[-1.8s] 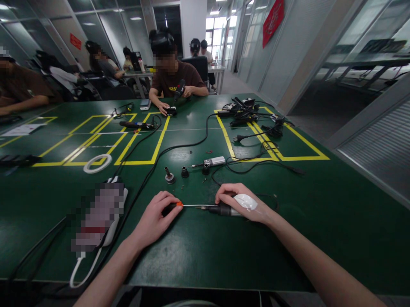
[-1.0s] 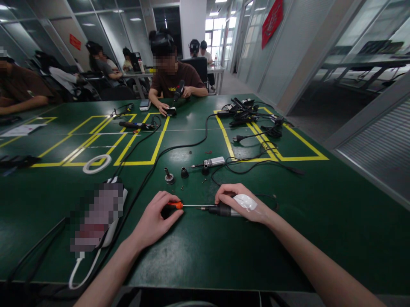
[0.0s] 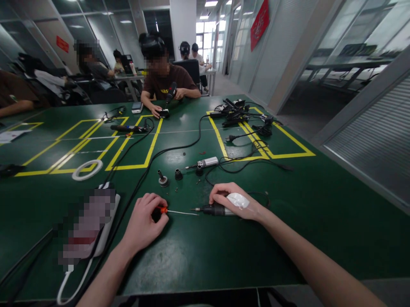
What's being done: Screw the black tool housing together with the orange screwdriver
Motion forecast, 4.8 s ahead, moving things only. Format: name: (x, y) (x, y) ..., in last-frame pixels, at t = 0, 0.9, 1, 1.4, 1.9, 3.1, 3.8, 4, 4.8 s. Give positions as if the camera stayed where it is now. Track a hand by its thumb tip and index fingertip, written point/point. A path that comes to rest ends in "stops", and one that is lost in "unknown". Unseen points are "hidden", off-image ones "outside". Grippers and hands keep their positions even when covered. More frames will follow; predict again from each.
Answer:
black and silver tool housing: (224, 211) (224, 210) (224, 210) (225, 210) (225, 210) (223, 209) (223, 210) (223, 212) (226, 219)
left hand: (163, 211)/(166, 211) (206, 215)/(212, 211) (207, 215)/(213, 211) (206, 216)/(206, 214) (195, 204)/(194, 204) (207, 216)/(207, 209) (200, 213)/(199, 212) (201, 213)/(199, 213) (203, 223)/(203, 220)
right hand: (213, 197)/(213, 206) (213, 197)/(212, 199) (213, 197)/(212, 200) (212, 199)/(212, 201) (212, 198)/(212, 201) (212, 187)/(214, 192) (224, 195)/(225, 201) stops

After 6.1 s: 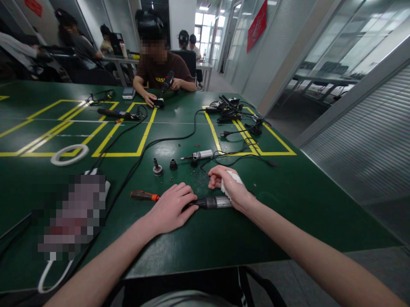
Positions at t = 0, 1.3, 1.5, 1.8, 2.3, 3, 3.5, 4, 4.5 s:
left hand: (197, 205)/(197, 205) (201, 211)/(206, 201) (204, 209)/(210, 197) (208, 207)/(212, 198) (207, 205)/(208, 199) (205, 204)/(204, 197) (207, 205)/(206, 197) (207, 205)/(207, 197) (207, 206)/(209, 197)
right hand: (210, 170)/(210, 176) (253, 191)/(251, 198) (254, 194)/(252, 199) (255, 197)/(253, 204) (263, 198)/(266, 204) (207, 182)/(207, 187) (212, 176)/(216, 186) (214, 174)/(218, 185) (211, 171)/(214, 182)

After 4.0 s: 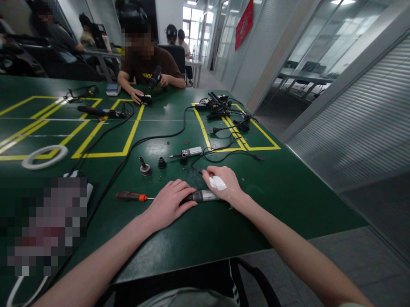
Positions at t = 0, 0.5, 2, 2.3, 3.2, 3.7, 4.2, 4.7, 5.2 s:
orange and black screwdriver: (144, 198) (144, 198) (156, 206) (155, 207) (160, 204) (157, 203) stops
left hand: (197, 202)/(197, 194) (197, 203)/(199, 194) (164, 206)/(165, 212) (163, 206)/(167, 211) (165, 204)/(171, 208) (162, 202)/(165, 209) (160, 204)/(167, 203) (155, 204)/(159, 209) (159, 203)/(161, 203)
right hand: (204, 171)/(209, 181) (201, 168)/(204, 178) (197, 197)/(190, 198) stops

